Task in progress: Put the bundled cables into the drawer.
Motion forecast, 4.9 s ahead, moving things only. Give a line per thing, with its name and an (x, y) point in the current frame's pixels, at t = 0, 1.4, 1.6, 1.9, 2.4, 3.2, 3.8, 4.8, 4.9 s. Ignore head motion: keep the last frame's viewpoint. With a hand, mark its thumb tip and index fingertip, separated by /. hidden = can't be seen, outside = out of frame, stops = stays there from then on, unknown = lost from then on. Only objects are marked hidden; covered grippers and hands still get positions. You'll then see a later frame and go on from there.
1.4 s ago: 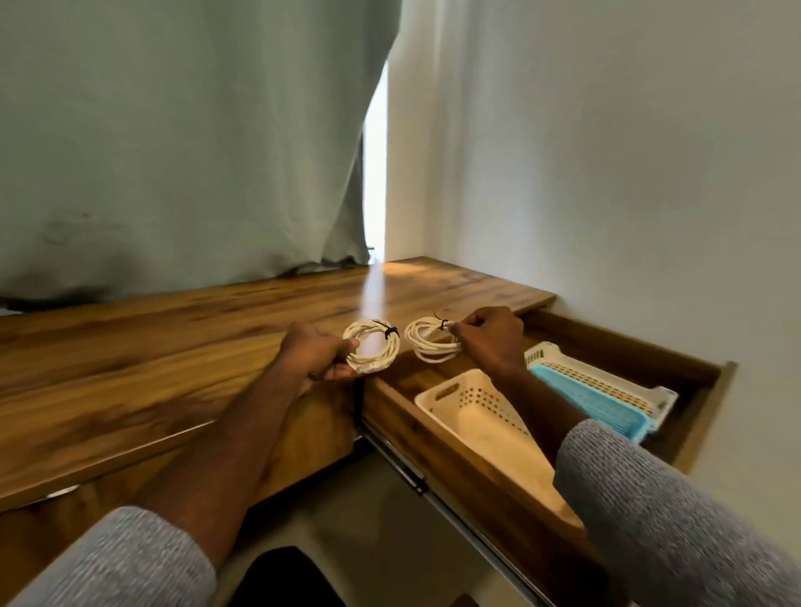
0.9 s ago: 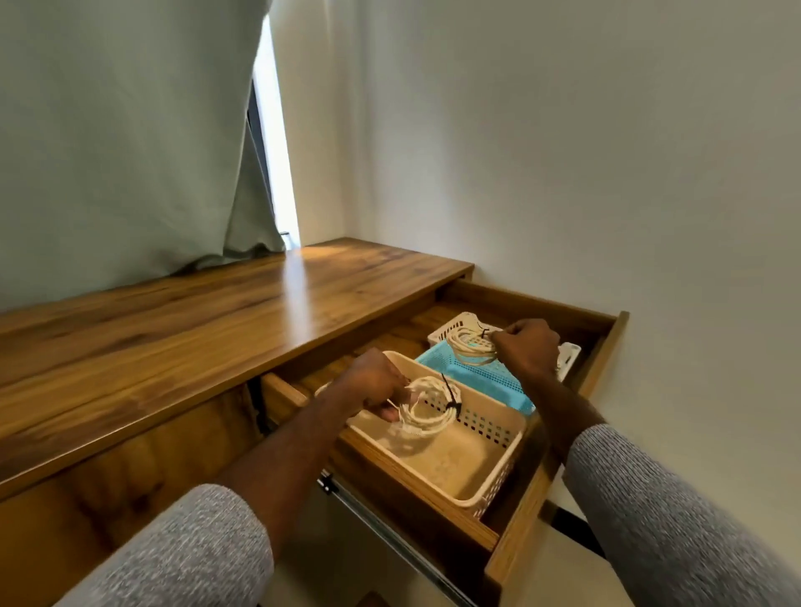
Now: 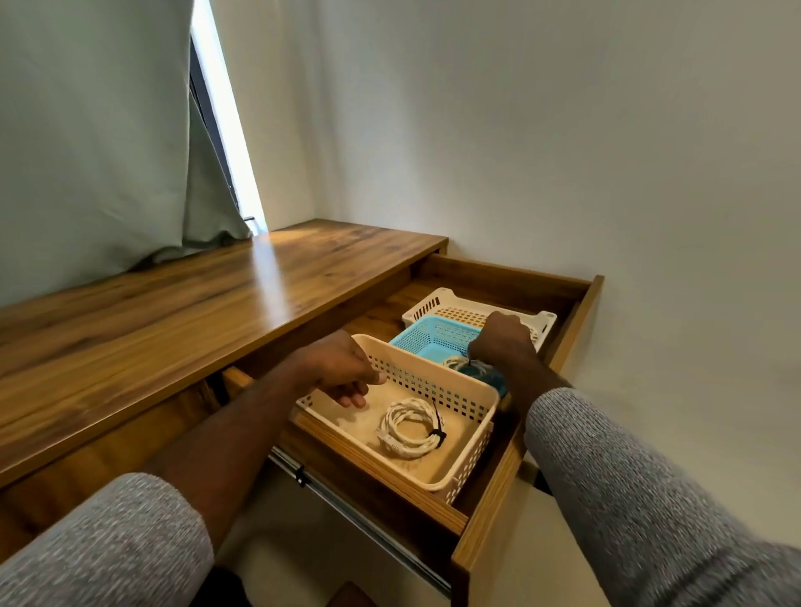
coiled white cable with black tie: hidden outside outside outside outside (83, 335) (489, 278) (514, 327) (514, 327)
left hand: (383, 381)/(378, 377) outside outside outside outside (37, 344)/(27, 368) (384, 314)/(373, 327) (479, 331)/(470, 337) (512, 340)/(508, 339)
right hand: (469, 352)/(487, 335) outside outside outside outside (118, 330)/(137, 322) (494, 275)/(511, 281) (529, 294)/(523, 293) (540, 309)/(538, 302)

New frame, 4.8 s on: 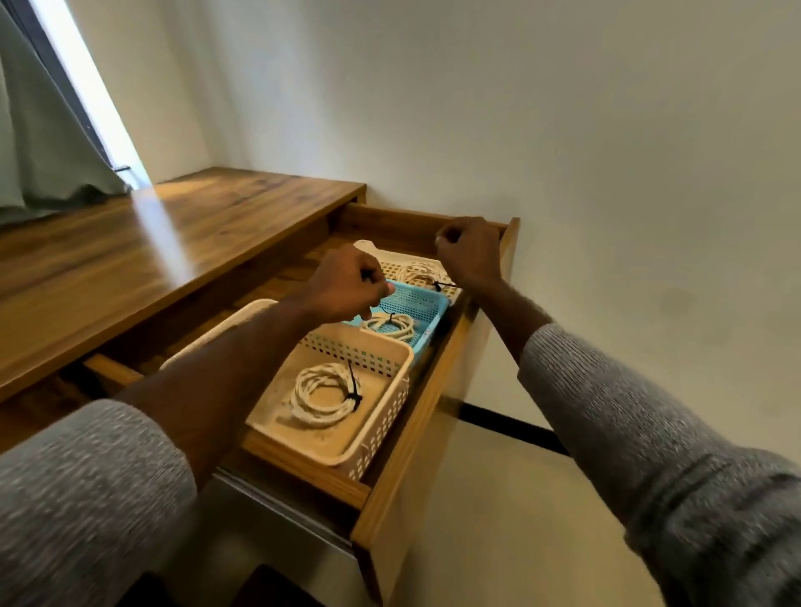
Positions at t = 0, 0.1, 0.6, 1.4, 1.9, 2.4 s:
coiled white cable with black tie: (324, 393) (324, 393) (324, 393) (138, 337) hidden hidden
coiled white cable with black tie: (389, 328) (389, 328) (389, 328) (236, 287) hidden hidden
coiled white cable with black tie: (424, 275) (424, 275) (424, 275) (288, 251) hidden hidden
wooden drawer: (376, 357) (376, 357) (373, 346) (271, 309) (209, 334) (205, 333)
left hand: (390, 285)/(382, 292) (423, 293)/(419, 292) (438, 379)/(461, 351) (203, 395)/(223, 349) (114, 425)/(124, 367) (117, 423)/(131, 367)
right hand: (444, 241)/(438, 240) (454, 256)/(451, 250) (456, 341)/(462, 307) (275, 332)/(281, 285) (225, 341)/(221, 299) (218, 340)/(218, 298)

